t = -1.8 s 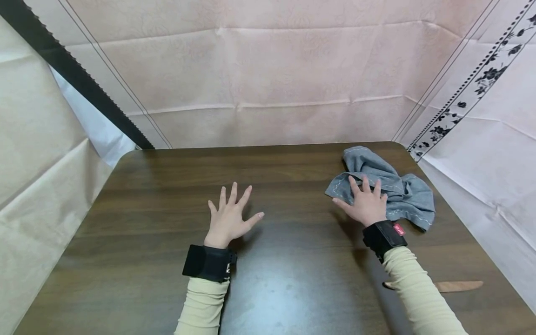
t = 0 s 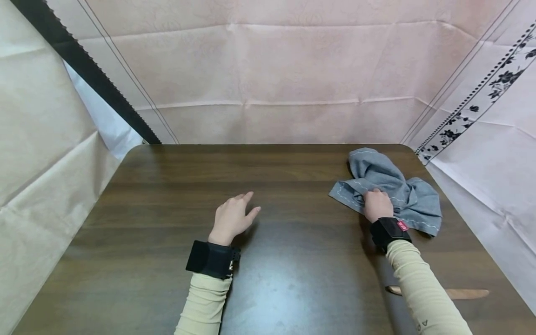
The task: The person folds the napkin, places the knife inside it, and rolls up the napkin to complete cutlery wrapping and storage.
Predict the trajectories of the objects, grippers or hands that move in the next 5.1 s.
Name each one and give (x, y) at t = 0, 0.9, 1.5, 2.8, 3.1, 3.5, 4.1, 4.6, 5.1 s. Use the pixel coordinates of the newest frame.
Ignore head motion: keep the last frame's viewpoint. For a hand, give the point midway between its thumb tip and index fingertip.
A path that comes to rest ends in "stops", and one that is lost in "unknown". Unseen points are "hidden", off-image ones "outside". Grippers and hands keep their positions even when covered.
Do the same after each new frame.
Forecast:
gray cloth napkin with white stitching: (389, 189) (376, 191) (366, 192) (352, 196) (350, 197) (348, 199) (343, 202) (339, 204) (332, 208)
left hand: (254, 201) (256, 201) (257, 201) (304, 226) (301, 225) (296, 227) (280, 238) (274, 243) (263, 251)
right hand: (366, 203) (352, 205) (340, 204) (328, 213) (340, 226) (369, 239) (363, 246) (358, 249) (352, 251)

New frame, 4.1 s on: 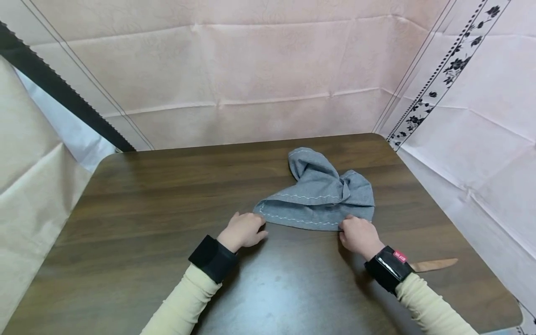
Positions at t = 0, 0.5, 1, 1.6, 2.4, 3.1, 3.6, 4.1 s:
gray cloth napkin with white stitching: (320, 193) (316, 195) (309, 199) (301, 205) (294, 211) (296, 204) (295, 209) (280, 212)
left hand: (263, 233) (257, 239) (247, 247) (238, 249) (235, 255) (304, 232) (286, 213) (246, 195)
right hand: (342, 233) (338, 236) (332, 239) (320, 242) (312, 249) (317, 223) stops

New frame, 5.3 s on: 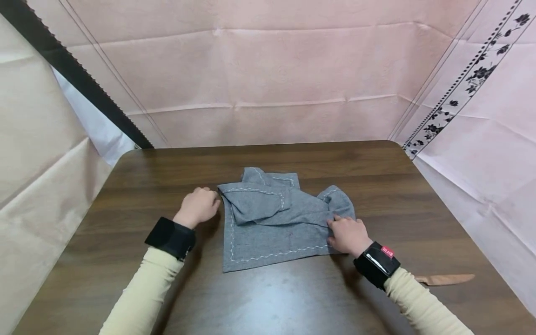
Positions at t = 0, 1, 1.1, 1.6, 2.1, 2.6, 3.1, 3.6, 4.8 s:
left hand: (217, 202) (259, 190) (257, 186) (230, 172) (201, 174) (193, 189) (237, 201) (244, 234) (244, 236)
right hand: (327, 231) (309, 216) (309, 216) (308, 217) (308, 217) (308, 218) (298, 189) (288, 188) (316, 176)

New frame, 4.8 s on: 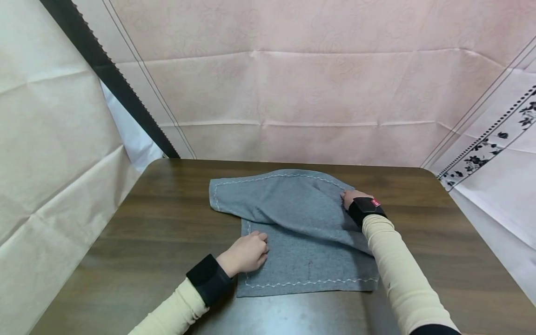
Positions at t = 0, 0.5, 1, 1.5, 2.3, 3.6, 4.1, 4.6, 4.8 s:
left hand: (264, 257) (264, 256) (264, 256) (263, 256) (252, 261) (247, 271) (237, 273) (226, 277) (225, 277)

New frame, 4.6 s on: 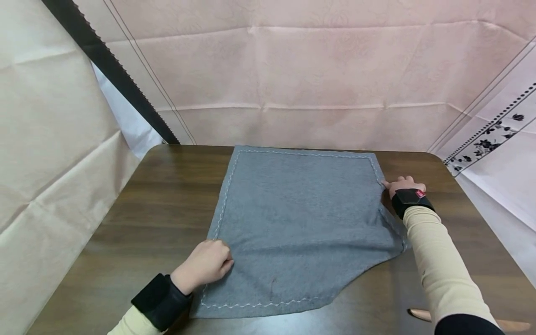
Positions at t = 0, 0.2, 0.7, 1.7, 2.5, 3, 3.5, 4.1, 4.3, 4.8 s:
left hand: (226, 265) (225, 265) (225, 265) (239, 239) (239, 240) unknown
right hand: (386, 186) (386, 184) (383, 183) (400, 254) (370, 286) (349, 253) (356, 255) (393, 286) (396, 302) (401, 287)

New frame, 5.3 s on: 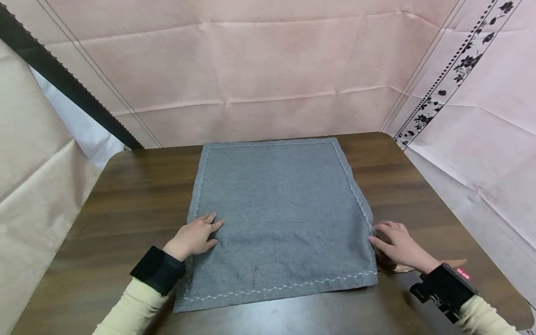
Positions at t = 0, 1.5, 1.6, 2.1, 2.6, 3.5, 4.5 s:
left hand: (218, 233) (222, 221) (223, 222) (226, 222) (210, 244) (192, 284) (185, 291)
right hand: (369, 235) (321, 212) (322, 212) (323, 213) (358, 234) (371, 244) (369, 245)

